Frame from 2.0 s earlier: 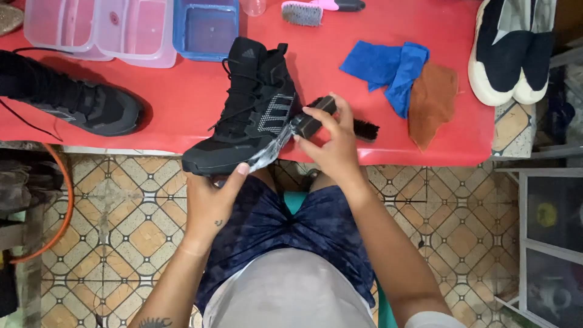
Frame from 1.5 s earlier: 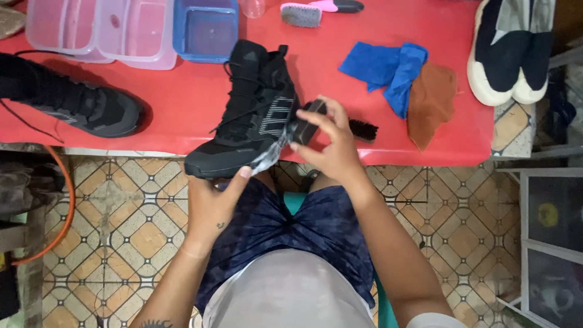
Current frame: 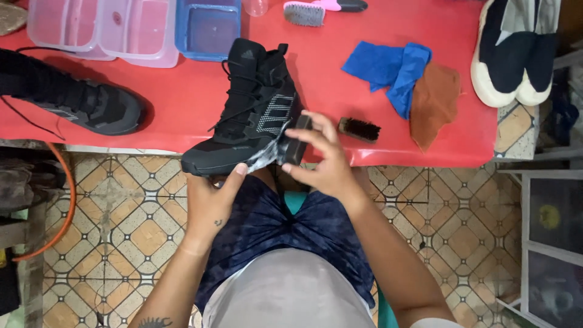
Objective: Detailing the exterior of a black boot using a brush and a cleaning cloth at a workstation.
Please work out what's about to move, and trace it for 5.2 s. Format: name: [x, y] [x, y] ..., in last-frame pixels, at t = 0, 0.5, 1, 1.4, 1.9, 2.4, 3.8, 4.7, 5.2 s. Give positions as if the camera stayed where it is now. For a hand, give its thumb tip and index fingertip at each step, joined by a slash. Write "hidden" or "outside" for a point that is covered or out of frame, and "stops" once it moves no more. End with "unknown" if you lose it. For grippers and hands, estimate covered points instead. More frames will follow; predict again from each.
soapy black shoe brush: [297, 140] [306, 137] [306, 141] [284, 166] [299, 158] [300, 160] [319, 118] [312, 120] [302, 132]
left hand: [246, 162]/[231, 152] [250, 159]/[230, 147] [246, 161]/[228, 149] [256, 164]/[229, 148] [264, 169]/[227, 153] [266, 170]/[231, 153] [249, 164]/[231, 151] stops
right hand: [281, 169]/[287, 131] [289, 157]/[299, 126] [286, 162]/[300, 130] [266, 195]/[280, 151] [275, 174]/[295, 139] [275, 174]/[297, 140] [300, 132]/[315, 106] [294, 141]/[307, 111] [287, 155]/[298, 122]

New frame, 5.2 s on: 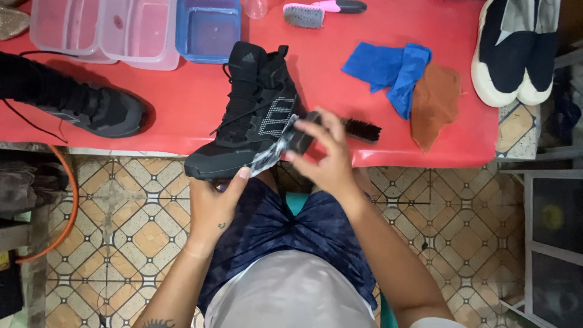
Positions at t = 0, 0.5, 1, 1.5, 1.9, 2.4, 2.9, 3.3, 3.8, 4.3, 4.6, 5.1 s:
soapy black shoe brush: [302, 133] [292, 154] [340, 92] [326, 79] stops
blue cleaning cloth: [393, 73] [393, 73] [393, 73] [393, 73] [391, 68] [310, 124] [301, 121] [292, 126] [274, 147] [267, 158] [253, 168] [287, 177]
right hand: [288, 156]/[299, 123] [278, 179]/[287, 141] [358, 84]/[346, 89] [354, 80]/[367, 73] [401, 75]/[407, 70] [322, 117]/[326, 121] [305, 136]/[302, 102] [300, 145]/[292, 113] [291, 164]/[277, 136] [288, 170]/[270, 153] [281, 177]/[258, 163] [312, 163]/[307, 142]

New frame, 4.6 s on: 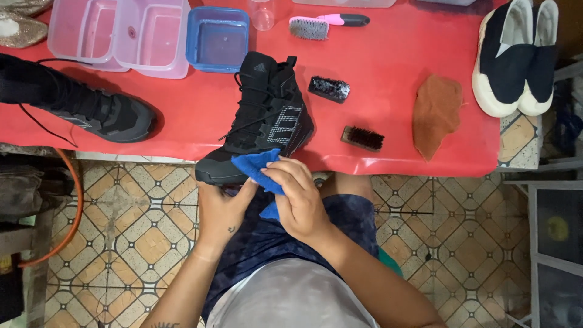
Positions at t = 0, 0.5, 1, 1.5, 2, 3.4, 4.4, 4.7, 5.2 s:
blue cleaning cloth: [261, 171] [293, 181] [323, 129] [307, 131] [300, 139] [270, 167] [263, 175] [266, 174] [266, 170]
left hand: [259, 176]/[248, 164] [253, 171]/[234, 161] [254, 168]/[238, 160] [263, 176]/[232, 155] [259, 174]/[243, 158] [257, 166]/[225, 159] [263, 183]/[232, 167] [263, 181]/[237, 164] [263, 171]/[228, 161]
right hand: [285, 182]/[263, 168] [315, 169]/[311, 149] [337, 121]/[346, 106] [314, 150]/[304, 125] [313, 147]/[297, 133] [281, 176]/[275, 164] [263, 181]/[258, 175] [269, 172]/[262, 172] [276, 178]/[265, 162]

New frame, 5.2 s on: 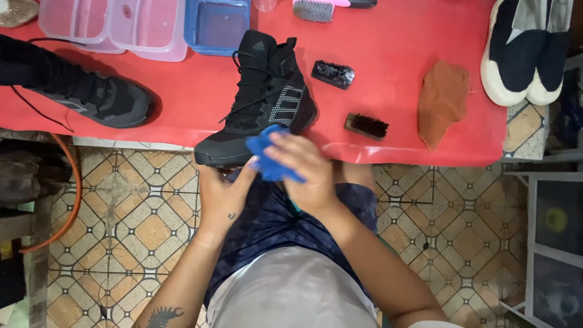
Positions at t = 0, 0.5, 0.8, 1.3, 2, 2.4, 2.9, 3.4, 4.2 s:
black hiking boot: [260, 105] [259, 104] [262, 107] [256, 106] [262, 109] [262, 107] [265, 111] [265, 112] [274, 107]
blue cleaning cloth: [270, 156] [327, 136] [306, 138] [297, 160] [288, 169] [301, 159] [306, 147] [297, 164] [283, 157]
left hand: [265, 158]/[229, 147] [255, 158]/[221, 144] [263, 160]/[231, 142] [257, 152]/[229, 146] [270, 161]/[237, 146] [265, 163]/[231, 149] [279, 162]/[242, 144] [273, 162]/[245, 142] [265, 163]/[228, 144]
right hand: [280, 165]/[267, 149] [329, 133]/[336, 120] [299, 141]/[304, 125] [301, 155]/[299, 151] [287, 163]/[287, 163] [306, 165]/[310, 150] [298, 149]/[301, 139] [295, 164]/[298, 147] [290, 176]/[282, 155]

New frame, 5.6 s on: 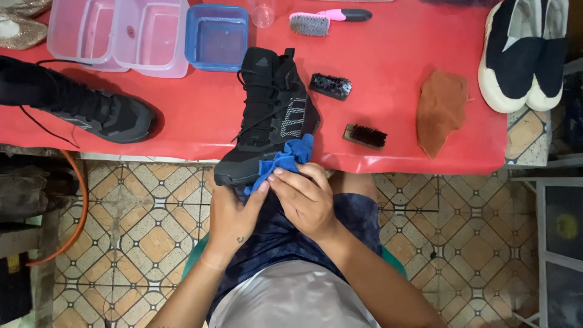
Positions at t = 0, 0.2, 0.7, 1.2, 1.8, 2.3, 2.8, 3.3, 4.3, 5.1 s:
black hiking boot: [268, 119] [268, 119] [271, 116] [258, 119] [266, 124] [268, 126] [267, 128] [268, 130] [255, 124] [264, 121]
soapy black shoe brush: [331, 87] [331, 87] [331, 87] [331, 87] [331, 87] [331, 87] [331, 87] [331, 87] [352, 138] [303, 175]
blue cleaning cloth: [283, 160] [282, 160] [296, 156] [307, 148] [309, 141] [357, 124] [391, 85] stops
left hand: [271, 180]/[240, 158] [260, 180]/[229, 160] [280, 180]/[237, 156] [252, 167]/[222, 155] [273, 181]/[244, 160] [273, 184]/[240, 162] [272, 181]/[249, 167] [274, 185]/[249, 167] [244, 170]/[215, 157] [245, 184]/[230, 167]
right hand: [275, 182]/[267, 180] [275, 182]/[266, 182] [299, 168]/[296, 164] [313, 152]/[312, 146] [312, 148]/[311, 137] [368, 122]/[365, 116] [360, 116]/[372, 88] [339, 107]/[351, 78] [381, 139]/[364, 128] [289, 190]/[303, 159]

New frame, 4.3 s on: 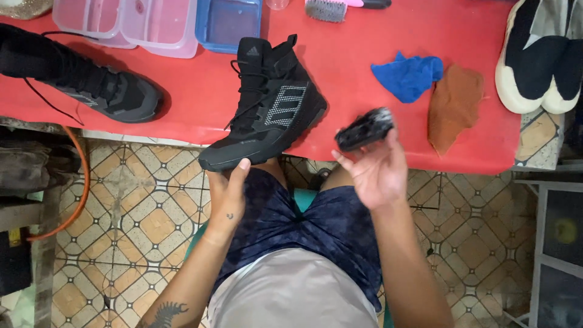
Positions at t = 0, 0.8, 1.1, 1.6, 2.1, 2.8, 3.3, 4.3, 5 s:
black hiking boot: [264, 109] [275, 107] [284, 110] stops
soapy black shoe brush: [364, 129] [314, 164] [301, 177] [316, 174] [305, 183] [320, 174] [333, 160] [317, 168] [314, 170]
left hand: [251, 156]/[222, 141] [252, 170]/[237, 153] [264, 177]/[246, 156] [262, 179]/[245, 157] [268, 178]/[247, 156] [263, 179]/[244, 158] stops
right hand: [393, 132]/[375, 120] [297, 179]/[313, 148] [278, 196]/[295, 158] [293, 186]/[312, 156] [283, 199]/[301, 166] [304, 182]/[318, 156] [318, 170]/[334, 146] [302, 183]/[313, 150] [303, 181]/[312, 151]

